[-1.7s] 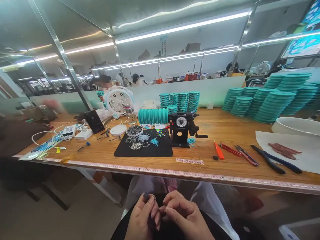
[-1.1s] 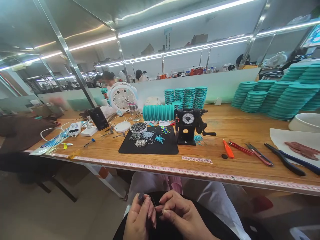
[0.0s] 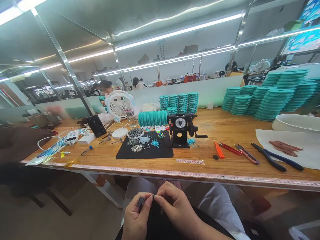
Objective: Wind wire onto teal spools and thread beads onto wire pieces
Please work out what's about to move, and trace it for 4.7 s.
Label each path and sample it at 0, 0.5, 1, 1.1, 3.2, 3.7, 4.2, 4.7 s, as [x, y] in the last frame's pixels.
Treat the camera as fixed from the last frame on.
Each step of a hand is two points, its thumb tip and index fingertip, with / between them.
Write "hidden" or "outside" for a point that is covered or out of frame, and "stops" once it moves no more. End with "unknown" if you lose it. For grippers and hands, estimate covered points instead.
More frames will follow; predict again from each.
bundle of wire pieces with dark gray beads: [141, 203] [153, 199] [135, 186] [129, 185] [122, 145] [121, 145] [135, 166] [155, 208]
thin wire strand: [154, 197] [166, 209] hidden hidden hidden hidden hidden [167, 193]
left hand: [154, 198]/[155, 200] [165, 201]/[161, 208] [144, 181]/[145, 178] [141, 180]/[143, 178] [126, 145]/[123, 145] [125, 145]/[123, 145] [142, 158]/[142, 163] [165, 195]/[167, 200]
right hand: [156, 196]/[160, 204] [169, 214]/[167, 215] [169, 210]/[172, 218] [170, 198]/[174, 208] unknown

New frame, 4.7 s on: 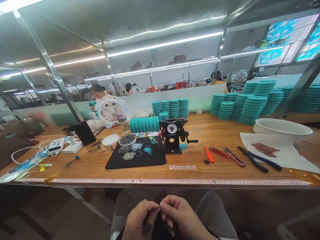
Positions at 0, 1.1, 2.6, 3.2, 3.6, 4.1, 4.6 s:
bundle of wire pieces with dark gray beads: [147, 225] [138, 218] [142, 213] [153, 215] [145, 206] [144, 206] [147, 209]
thin wire strand: [160, 207] [159, 212] [160, 212] [156, 212] [158, 210] [156, 217] [157, 210]
left hand: [158, 208]/[160, 214] [157, 208]/[156, 217] [156, 206]/[159, 216] [166, 224]/[157, 223] [155, 206]/[153, 216] [154, 206]/[150, 212] [155, 210]/[153, 221]
right hand: [161, 203]/[163, 213] [161, 211]/[163, 223] [160, 212]/[163, 221] [156, 210]/[159, 218] [158, 210]/[162, 218] [160, 222]/[161, 229] [157, 210]/[160, 220]

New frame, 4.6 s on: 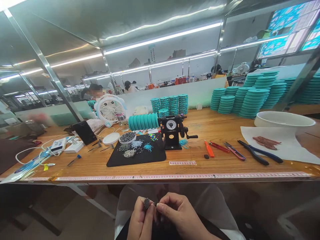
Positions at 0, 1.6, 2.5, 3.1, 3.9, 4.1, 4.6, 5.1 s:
bundle of wire pieces with dark gray beads: [146, 204] [147, 203] [143, 203] [143, 200] [140, 200] [151, 206] [151, 207] [144, 204]
thin wire strand: [156, 205] [155, 203] [156, 211] [157, 203] [158, 216] [153, 204] [154, 204] [157, 206]
left hand: [154, 204]/[153, 215] [154, 203]/[154, 211] [152, 202]/[151, 220] [152, 201]/[149, 211] [150, 198]/[147, 205] [158, 206]/[157, 211] [159, 207]/[156, 215] [153, 203]/[151, 211]
right hand: [156, 205]/[160, 214] [156, 200]/[160, 208] [160, 216]/[159, 216] [158, 202]/[160, 206] [159, 217]/[164, 224] [153, 202]/[157, 208] [152, 202]/[157, 210] [160, 205]/[158, 210]

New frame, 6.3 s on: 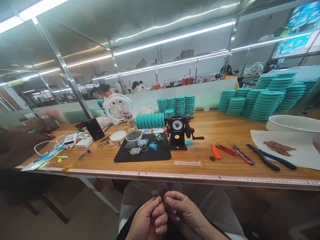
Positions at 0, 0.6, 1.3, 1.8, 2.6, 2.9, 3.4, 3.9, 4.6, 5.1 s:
bundle of wire pieces with dark gray beads: [155, 195] [155, 195] [146, 195] [158, 200] [154, 198] [154, 198] [152, 197] [151, 196] [155, 198] [155, 198]
thin wire strand: [164, 198] [164, 196] [161, 219] [162, 198] [165, 204] [165, 203] [163, 198] [163, 197] [163, 208] [163, 203]
left hand: [161, 197]/[156, 210] [161, 197]/[156, 208] [155, 192]/[150, 203] [166, 201]/[163, 208] [162, 197]/[160, 207] [161, 198]/[159, 208] [160, 195]/[157, 203] [160, 194]/[157, 203] [162, 198]/[160, 204] [162, 197]/[159, 207]
right hand: [168, 200]/[169, 203] [167, 196]/[166, 200] [166, 223]/[168, 230] [160, 196]/[165, 204] [170, 202]/[169, 209] [167, 201]/[165, 209] [166, 197]/[165, 203] [166, 196]/[167, 203] [166, 216]/[165, 217] [164, 205]/[164, 210]

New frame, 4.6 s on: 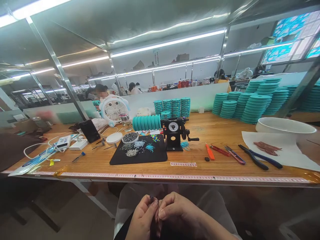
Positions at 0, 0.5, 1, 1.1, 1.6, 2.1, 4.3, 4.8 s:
bundle of wire pieces with dark gray beads: [151, 200] [151, 201] [150, 205] [146, 205] [130, 185] [150, 191] [124, 169] [144, 201]
thin wire strand: [159, 211] [159, 205] [157, 205] [157, 202] [164, 176] hidden hidden [155, 200]
left hand: [159, 200]/[156, 206] [158, 200]/[155, 209] [156, 203]/[158, 208] [154, 201]/[156, 203] [141, 183]/[140, 184] [160, 187]/[157, 190] [131, 165]/[130, 173] [156, 202]/[154, 211]
right hand: [162, 219]/[161, 220] [160, 207]/[161, 213] [158, 207]/[157, 203] [159, 214]/[157, 200] [190, 170]/[190, 178] [162, 211]/[163, 219] [158, 203]/[161, 209] [155, 196]/[159, 205]

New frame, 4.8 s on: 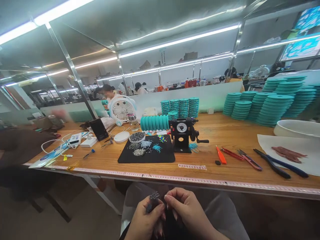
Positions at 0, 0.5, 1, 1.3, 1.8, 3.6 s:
bundle of wire pieces with dark gray beads: [153, 200] [149, 201] [151, 203] [149, 203] [150, 205] [111, 145]
left hand: [166, 202]/[164, 211] [159, 195]/[158, 201] [166, 200]/[164, 208] [163, 201]/[163, 208] [165, 199]/[164, 207] [122, 142]/[123, 143]
right hand: [165, 196]/[169, 206] [163, 220]/[169, 227] [166, 195]/[170, 205] [168, 205]/[170, 213] [169, 203]/[174, 212] unknown

